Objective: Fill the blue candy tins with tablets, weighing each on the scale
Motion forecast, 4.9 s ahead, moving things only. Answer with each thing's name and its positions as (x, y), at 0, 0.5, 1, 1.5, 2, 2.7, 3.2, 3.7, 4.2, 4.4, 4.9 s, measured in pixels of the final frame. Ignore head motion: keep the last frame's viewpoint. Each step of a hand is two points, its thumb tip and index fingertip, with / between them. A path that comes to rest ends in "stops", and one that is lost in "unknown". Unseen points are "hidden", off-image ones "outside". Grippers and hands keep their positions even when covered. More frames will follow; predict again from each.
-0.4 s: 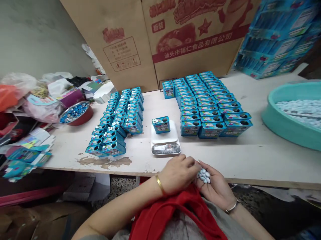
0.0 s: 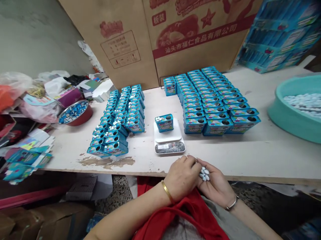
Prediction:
handful of white tablets: (204, 174) (188, 146) (191, 140) (187, 134) (198, 142) (198, 143) (191, 140) (205, 156) (194, 149) (191, 145) (195, 146)
left hand: (198, 172)/(198, 169) (171, 138)/(174, 131) (182, 135)/(186, 135) (170, 111)/(172, 111) (150, 114)/(151, 111) (161, 125)/(159, 114) (171, 119)/(170, 109) (200, 154)/(198, 152) (184, 133)/(186, 132) (168, 115)/(169, 113) (165, 120)/(161, 107)
right hand: (196, 162)/(194, 157) (186, 139)/(179, 135) (188, 132)/(182, 127) (186, 127)/(178, 123) (197, 136)/(189, 132) (195, 136)/(188, 132) (189, 133)/(180, 131) (197, 150)/(195, 145) (190, 143)/(185, 140) (187, 138)/(179, 137) (192, 139)/(184, 138)

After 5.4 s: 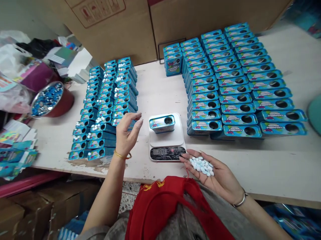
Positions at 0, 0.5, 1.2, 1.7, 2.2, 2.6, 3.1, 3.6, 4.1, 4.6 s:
blue candy tin: (162, 123) (162, 123) (162, 122) (165, 74) (173, 68) stops
blue candy tin: (119, 123) (119, 123) (119, 123) (120, 123) (121, 122) (121, 122) (163, 126) stops
handful of white tablets: (202, 166) (202, 166) (191, 162) (191, 164) (191, 166) (192, 168) (200, 170) (208, 171) (204, 171) (195, 158)
left hand: (142, 122)/(143, 116) (148, 124)/(148, 118) (169, 128)/(170, 121) (163, 76)/(166, 68) (158, 85)/(158, 75) (124, 129)/(123, 125) (167, 128)/(164, 125) (203, 171)/(201, 166) (197, 165)/(197, 163) (188, 151)/(190, 150)
right hand: (199, 155)/(188, 150) (198, 154)/(187, 150) (190, 146)/(175, 149) unknown

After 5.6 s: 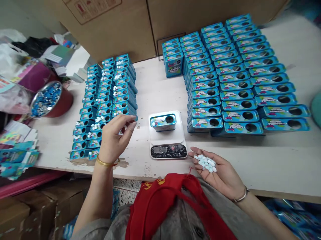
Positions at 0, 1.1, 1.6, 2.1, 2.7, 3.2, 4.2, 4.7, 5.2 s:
blue candy tin: (164, 123) (164, 122) (164, 75) (174, 69) stops
blue candy tin: (123, 113) (123, 113) (123, 113) (123, 113) (131, 116) (165, 121) (175, 77) stops
handful of white tablets: (206, 163) (201, 162) (197, 150) (198, 158) (200, 168) (204, 167) (203, 165) (199, 156) (204, 158)
left hand: (135, 124)/(138, 120) (168, 132)/(169, 116) (162, 79)/(166, 69) (167, 78)/(166, 65) (134, 119)/(133, 119) (180, 134)/(178, 124) (194, 162)/(200, 158) (168, 118)/(171, 116) (147, 126)/(149, 120)
right hand: (200, 153)/(192, 148) (196, 151)/(188, 146) (190, 142)/(185, 141) unknown

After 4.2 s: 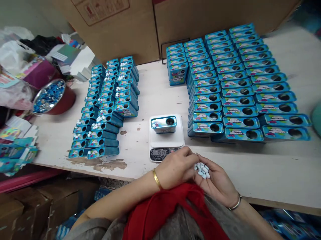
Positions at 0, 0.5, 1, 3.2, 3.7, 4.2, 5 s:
blue candy tin: (125, 109) (125, 109) (125, 109) (125, 109) (125, 111) (164, 124) (164, 124)
handful of white tablets: (202, 170) (199, 160) (203, 162) (201, 155) (198, 168) (203, 172) (204, 176)
left hand: (193, 166)/(199, 163) (169, 121)/(172, 119) (148, 127)/(150, 122) (171, 78)/(170, 64) (128, 113)/(126, 114) (175, 129)/(171, 123) (198, 173)/(199, 166)
right hand: (196, 157)/(193, 152) (195, 149)/(185, 144) (201, 151)/(190, 144) (198, 145)/(190, 142) (191, 156)/(182, 151) (199, 158)/(187, 153) (195, 160)/(189, 157)

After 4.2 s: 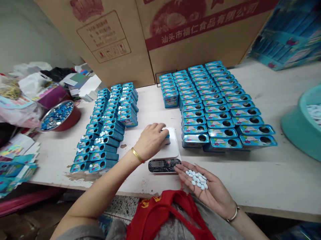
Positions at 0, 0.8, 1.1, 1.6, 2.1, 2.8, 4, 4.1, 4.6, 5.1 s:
handful of white tablets: (198, 179) (200, 184) (194, 177) (188, 164) (202, 182) (196, 178) (196, 179) (193, 176) (196, 174) (195, 175)
left hand: (170, 140)/(166, 135) (194, 182)/(195, 175) (188, 175)/(190, 174) (163, 134)/(166, 133) (196, 179)/(196, 176) (186, 165)/(188, 164) (187, 163)/(189, 161) (173, 143)/(172, 141) (150, 132)/(148, 127) (154, 134)/(153, 129)
right hand: (193, 167)/(182, 162) (191, 170)/(185, 166) (187, 163)/(184, 160) (184, 153)/(175, 149) (193, 165)/(185, 161) (189, 166)/(185, 161) (190, 168)/(187, 165) (188, 166)/(181, 164) (191, 167)/(184, 161) (190, 167)/(184, 162)

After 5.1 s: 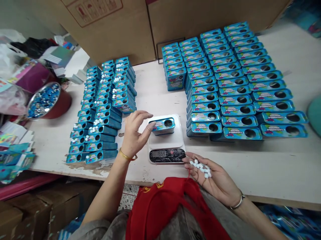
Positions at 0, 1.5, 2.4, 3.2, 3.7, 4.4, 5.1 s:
blue candy tin: (163, 125) (172, 80) (178, 89) stops
blue candy tin: (124, 105) (124, 105) (161, 128) (163, 129) (163, 129) (167, 134) (161, 134)
handful of white tablets: (202, 168) (200, 155) (199, 170) (204, 178) (201, 176) (187, 148) (184, 148)
left hand: (156, 124)/(154, 118) (176, 82)/(180, 69) (165, 129)/(162, 129) (200, 174)/(199, 170) (200, 172)/(197, 169) (164, 142)/(174, 137) (158, 143)/(168, 136)
right hand: (196, 159)/(188, 154) (198, 144)/(187, 141) (193, 158)/(182, 152) (195, 164)/(194, 159) (192, 163)/(192, 161) (185, 137)/(178, 132) (182, 138)/(176, 134)

